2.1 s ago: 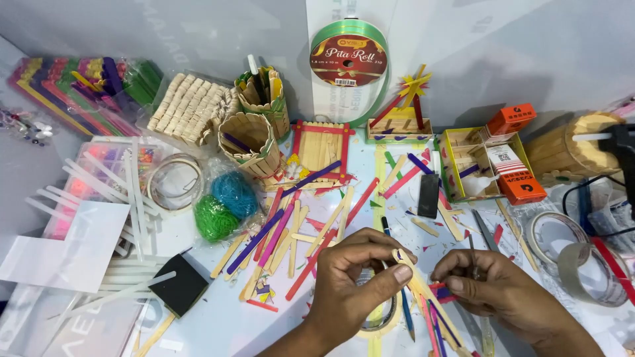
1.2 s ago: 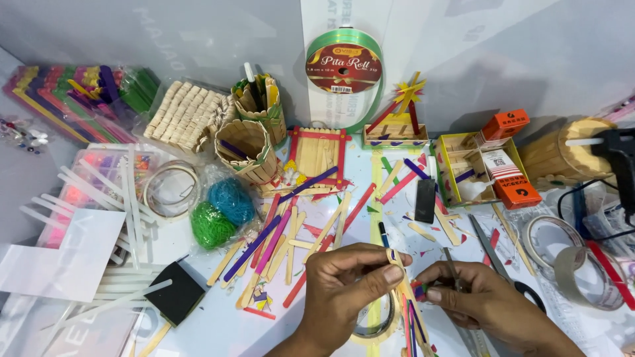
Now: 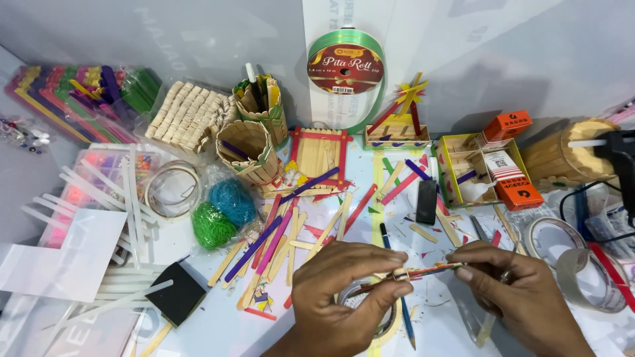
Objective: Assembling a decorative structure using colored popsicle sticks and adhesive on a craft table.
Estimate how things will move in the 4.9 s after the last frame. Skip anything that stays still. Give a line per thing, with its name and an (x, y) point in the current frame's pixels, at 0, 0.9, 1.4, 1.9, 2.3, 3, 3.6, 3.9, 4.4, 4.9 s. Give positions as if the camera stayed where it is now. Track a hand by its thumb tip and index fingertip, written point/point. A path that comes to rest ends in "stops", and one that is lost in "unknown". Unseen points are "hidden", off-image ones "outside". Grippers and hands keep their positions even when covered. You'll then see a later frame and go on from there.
popsicle stick airplane: (417, 273) (430, 264) (430, 268) (394, 259) (392, 268) (408, 274) (423, 268) (424, 266) (427, 268) (431, 267)
yellow and clear utility knife: (493, 312) (492, 307) (491, 314) (476, 318) (453, 313) (460, 313) (467, 314) stops
left hand: (414, 280)/(398, 259) (402, 285)/(396, 270) (386, 252)/(382, 232) (343, 218)/(349, 209) (351, 222)/(358, 215) (372, 242)/(378, 225) (375, 239)/(366, 217) (368, 233)/(364, 216) (367, 234)/(368, 219) (373, 238)/(370, 219)
right hand: (461, 273)/(450, 259) (482, 283)/(485, 264) (486, 285)/(488, 268) (444, 287)/(422, 267) (442, 288)/(426, 264) (435, 302)/(414, 291) (451, 282)/(439, 285) (454, 281)/(440, 280) stops

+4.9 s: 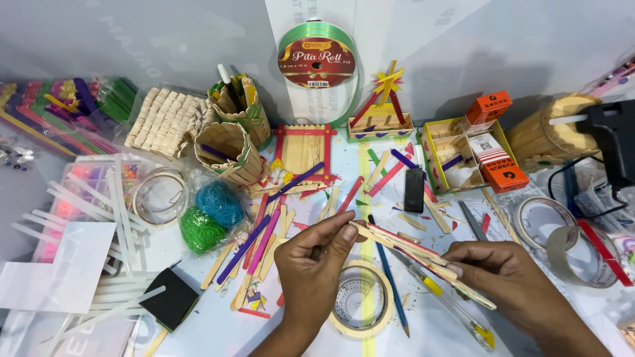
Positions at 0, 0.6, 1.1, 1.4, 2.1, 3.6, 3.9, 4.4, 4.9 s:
popsicle stick airplane: (417, 256) (405, 235) (407, 242) (411, 232) (410, 231) (410, 233) (397, 244) (341, 202) (350, 207)
left hand: (355, 232)/(351, 213) (350, 227)/(346, 217) (368, 236)/(370, 234) (362, 232)/(365, 226) (347, 219)/(360, 215) (347, 221)/(360, 216) (373, 234)/(381, 218) (310, 200)/(326, 204) (320, 205)/(332, 238)
right hand: (447, 266)/(435, 268) (466, 247)/(451, 234) (461, 247)/(440, 234) (492, 226)/(454, 225) (490, 229)/(455, 226) (487, 234)/(453, 230) (467, 252)/(441, 241) (437, 229)/(435, 221) (420, 233)/(424, 229)

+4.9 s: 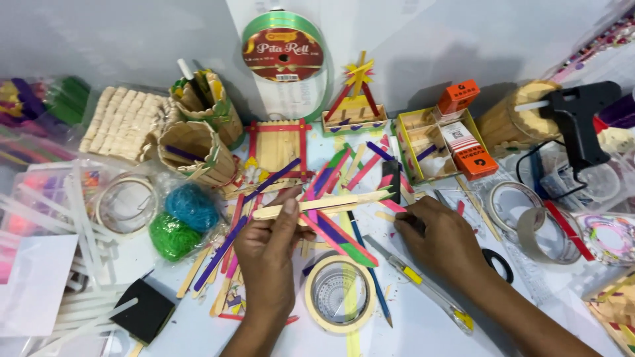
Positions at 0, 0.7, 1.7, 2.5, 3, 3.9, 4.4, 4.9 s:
popsicle stick airplane: (325, 203) (325, 209) (330, 215) (328, 215) (330, 218) (333, 217) (338, 215) (342, 212)
short plain popsicle stick piece: (386, 216) (413, 210) (360, 215) (356, 218) (347, 220) (358, 207) (396, 171) (402, 177)
left hand: (294, 203)/(309, 236) (296, 204)/(294, 238) (307, 207)/(320, 236) (308, 208)/(321, 238) (311, 211)/(321, 240) (313, 212)/(320, 245) (305, 204)/(313, 232) (317, 210)/(332, 228)
right hand: (399, 224)/(402, 221) (432, 234)/(427, 226) (372, 216)/(368, 216) (369, 219)/(364, 221) (356, 219)/(354, 221) (368, 210)/(368, 213) (421, 177)/(401, 185) (392, 228)/(396, 190)

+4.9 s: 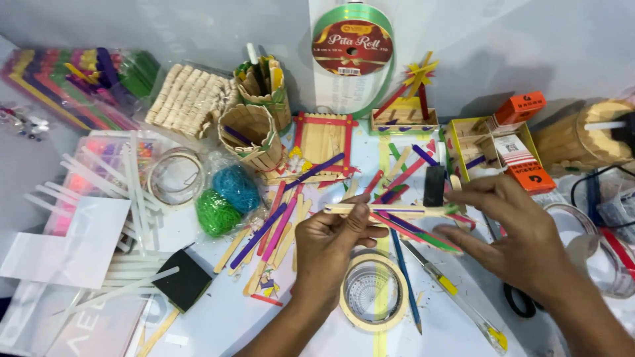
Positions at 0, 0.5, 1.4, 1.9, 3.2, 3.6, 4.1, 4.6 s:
popsicle stick airplane: (392, 211) (418, 207) (448, 226) (450, 222) (429, 221) (433, 221) (432, 195) (431, 200)
short plain popsicle stick piece: (455, 183) hidden hidden hidden hidden hidden (551, 171) (430, 225)
left hand: (368, 205)/(378, 226) (329, 195)/(370, 206) (426, 270)/(423, 229) (427, 267)/(424, 228) (405, 240)/(401, 212) (392, 231)/(394, 219) (379, 218)/(385, 208) (385, 221)/(392, 207)
right hand: (439, 234)/(449, 196) (473, 214)/(475, 195) (473, 204)/(472, 185) (473, 203)/(474, 182) (469, 211)/(470, 193) (488, 214)/(486, 192) (530, 190)/(538, 180) (438, 222)/(444, 217)

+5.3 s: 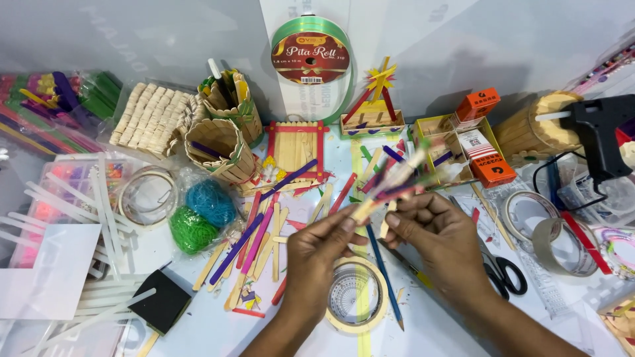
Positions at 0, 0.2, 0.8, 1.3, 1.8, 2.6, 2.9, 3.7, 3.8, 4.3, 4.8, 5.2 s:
popsicle stick airplane: (389, 185) (354, 160) (371, 165) (381, 173) (381, 175) (388, 184) (397, 188) (363, 194) (346, 188) (313, 184) (275, 172) (286, 172)
short plain popsicle stick piece: (387, 220) (393, 225) (389, 204) (402, 175) hidden hidden (410, 235) stops
left hand: (352, 224)/(356, 203) (327, 210)/(326, 188) (345, 219)/(349, 198) (353, 223)/(356, 201) (358, 226)/(355, 202) (361, 231)/(359, 206) (362, 231)/(360, 207) (318, 210)/(331, 200) (299, 204)/(314, 190) (264, 199)/(281, 195) (224, 193)/(244, 179) (236, 192)/(256, 184)
right hand: (390, 223)/(396, 212) (392, 236)/(389, 219) (394, 212)/(388, 206) (397, 179)/(390, 183) (381, 194)/(374, 184) (406, 201)/(398, 185) (424, 180)/(427, 171) (407, 192)/(401, 186) (412, 196)/(408, 189) (427, 213)/(436, 212) (370, 218)/(364, 211) (343, 207)/(334, 202)

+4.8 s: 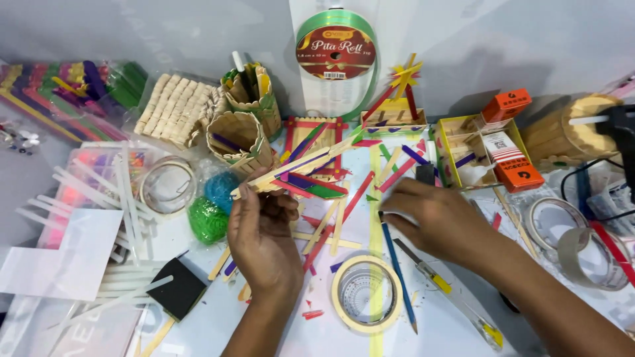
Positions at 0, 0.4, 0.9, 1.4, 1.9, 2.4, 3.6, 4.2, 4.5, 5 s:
popsicle stick airplane: (296, 169) (307, 169) (297, 165) (307, 170) (310, 170) (327, 178) (351, 193) (355, 194) (361, 199) (365, 201)
long plain popsicle stick: (337, 226) (337, 226) (337, 226) (341, 235) (372, 224) (426, 204) (406, 189) (401, 192) (395, 198) (396, 201)
left hand: (245, 187)/(264, 174) (257, 187)/(276, 179) (247, 187)/(267, 171) (258, 190)/(277, 174) (262, 190)/(281, 177) (277, 196)/(293, 181) (299, 200)/(315, 191) (307, 201)/(322, 190) (316, 204)/(330, 191) (319, 203)/(334, 190)
right hand: (388, 219)/(383, 212) (361, 206)/(351, 201) (358, 202)/(342, 203) (353, 220)/(351, 221) (370, 225)/(381, 231) (456, 191)/(450, 185) (429, 190)/(423, 183) (424, 195)/(418, 190) (412, 204)/(412, 197) (410, 206)/(415, 200)

